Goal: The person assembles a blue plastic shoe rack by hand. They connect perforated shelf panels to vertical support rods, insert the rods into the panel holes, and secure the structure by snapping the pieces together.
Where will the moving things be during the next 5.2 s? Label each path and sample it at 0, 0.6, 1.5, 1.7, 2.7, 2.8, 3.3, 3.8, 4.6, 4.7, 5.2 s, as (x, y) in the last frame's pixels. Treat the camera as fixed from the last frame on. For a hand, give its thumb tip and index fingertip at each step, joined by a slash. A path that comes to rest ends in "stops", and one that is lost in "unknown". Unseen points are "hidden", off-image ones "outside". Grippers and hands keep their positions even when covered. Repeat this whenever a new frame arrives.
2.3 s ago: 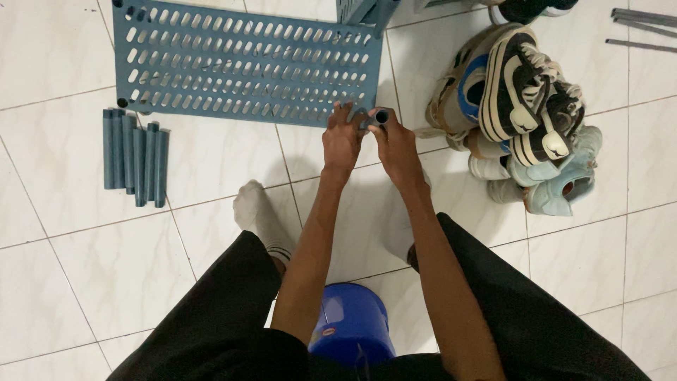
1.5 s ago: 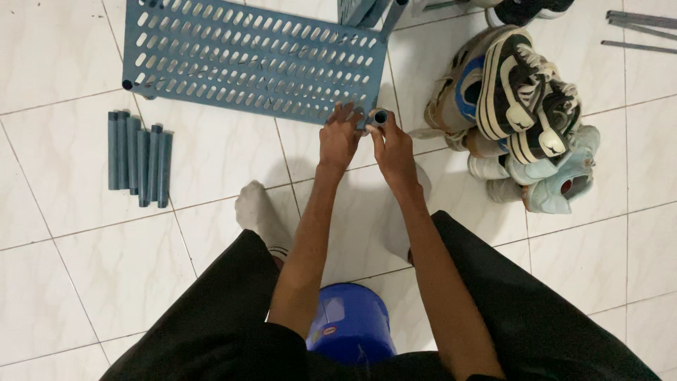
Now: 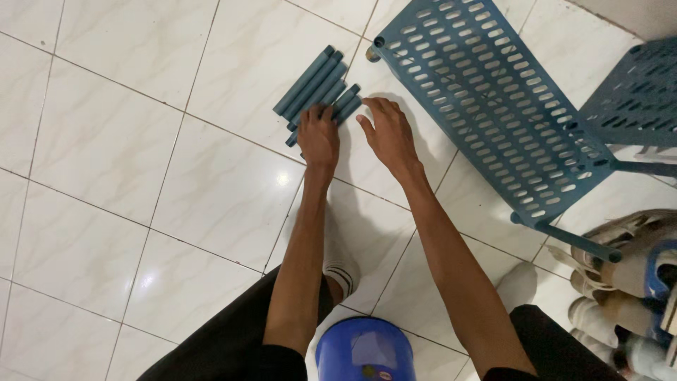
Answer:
blue perforated shelf panel: (492, 106) (492, 106) (492, 106) (502, 100) (488, 124) (490, 126) (499, 136) (520, 142) (522, 174) (521, 176) (515, 184)
blue plastic support rod: (333, 109) (332, 117) (502, 148) (528, 163) (602, 199) (603, 196) (582, 171) (510, 122) (503, 54) (501, 52) (493, 41)
left hand: (333, 121)/(331, 108) (331, 119)/(328, 112) (504, 166)/(517, 146) (550, 161)/(555, 146) (503, 187)/(513, 182) (506, 190)/(515, 186) (517, 187)/(530, 171) (460, 122)/(470, 99) (461, 82)/(467, 54) (463, 79)/(465, 51) (467, 70)/(461, 43)
right hand: (359, 117)/(365, 100) (344, 115)/(346, 95) (522, 167)/(531, 150) (548, 194)/(560, 182) (622, 238)/(642, 231) (624, 234)/(643, 229) (603, 210)/(620, 197) (519, 135)/(541, 120) (498, 54)/(513, 39) (495, 50)/(509, 36) (491, 39)/(500, 23)

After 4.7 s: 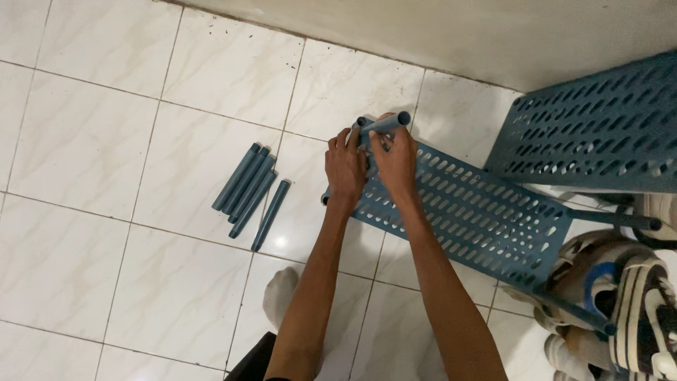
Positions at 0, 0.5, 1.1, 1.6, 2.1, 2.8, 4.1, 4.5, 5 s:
blue plastic support rod: (385, 125) (374, 113) (364, 114) stops
left hand: (361, 151)/(355, 128) (360, 144)/(350, 123) (361, 144)/(350, 123) (361, 147)/(350, 122) (362, 146)/(356, 124) (352, 147)/(351, 122) (355, 146)/(355, 127) (356, 145)/(354, 127) (319, 153)/(314, 140)
right hand: (372, 133)/(381, 119) (366, 124)/(370, 110) (360, 123)/(360, 111) (359, 120)/(364, 112) (353, 121)/(362, 115) (357, 122)/(363, 113) (358, 129)/(366, 119) (354, 127)/(372, 119) (346, 142)/(356, 137)

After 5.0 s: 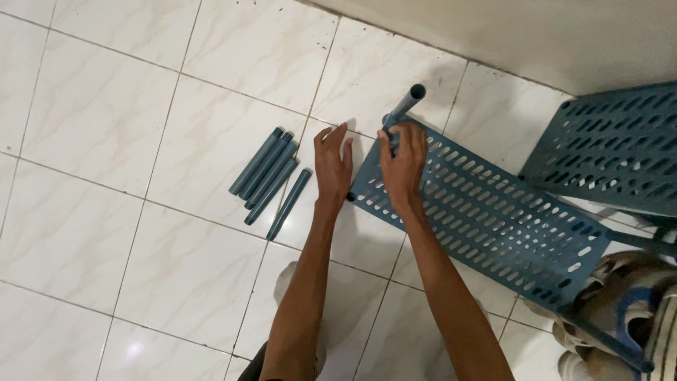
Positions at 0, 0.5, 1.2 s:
blue plastic support rod: (289, 204) (289, 204) (290, 173)
left hand: (348, 140)/(345, 126) (308, 187)/(298, 171) (302, 154)/(287, 139)
right hand: (380, 132)/(391, 128) (319, 157)/(326, 150) (305, 163)/(302, 155)

